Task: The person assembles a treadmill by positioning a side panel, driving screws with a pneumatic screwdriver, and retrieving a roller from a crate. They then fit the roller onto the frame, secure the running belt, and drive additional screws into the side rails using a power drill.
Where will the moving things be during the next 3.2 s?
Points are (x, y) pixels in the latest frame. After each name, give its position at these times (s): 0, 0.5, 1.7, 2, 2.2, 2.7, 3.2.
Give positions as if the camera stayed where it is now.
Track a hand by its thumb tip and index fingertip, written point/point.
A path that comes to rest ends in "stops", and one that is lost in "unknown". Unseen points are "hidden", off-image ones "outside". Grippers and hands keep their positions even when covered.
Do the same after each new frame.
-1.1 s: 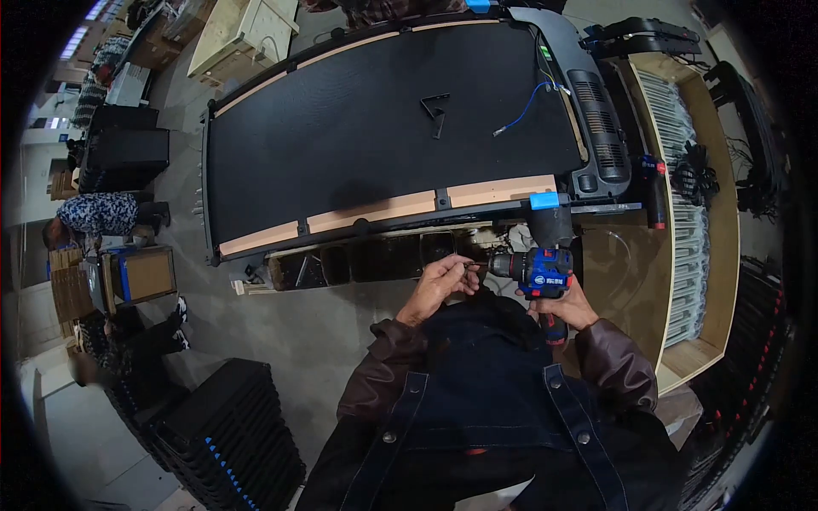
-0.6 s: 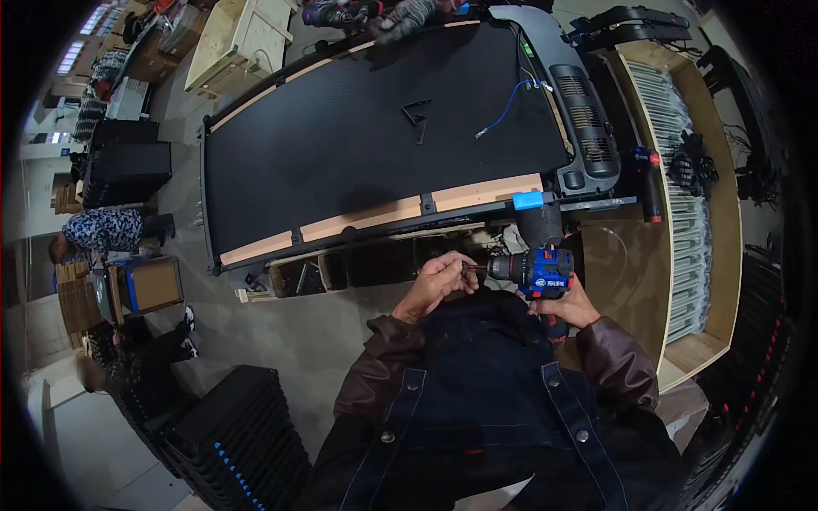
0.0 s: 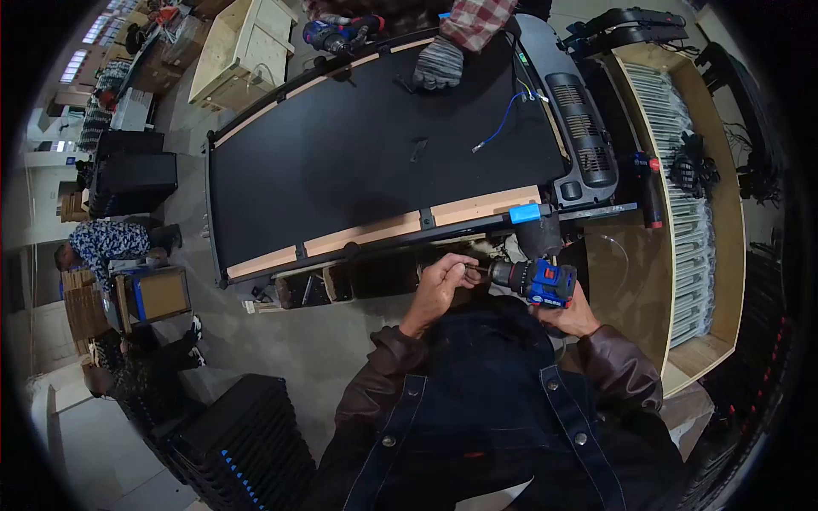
blue cordless power drill: (544, 282) (537, 250) (567, 261) (582, 261) (581, 257) (575, 255) (549, 237)
small black bracket: (418, 149) (418, 149) (428, 158) (465, 202) (476, 207) stops
left hand: (462, 265)/(476, 265) (442, 210)/(465, 217) (426, 147)/(420, 143) (450, 190)/(446, 190) (457, 208)/(449, 207) (465, 206)/(463, 204) (472, 195)/(465, 187)
right hand: (533, 313)/(531, 286) (519, 288)/(514, 253) (548, 290)/(549, 256) (561, 287)/(562, 255) (561, 284)/(562, 253) (554, 284)/(555, 250) (537, 269)/(537, 249)

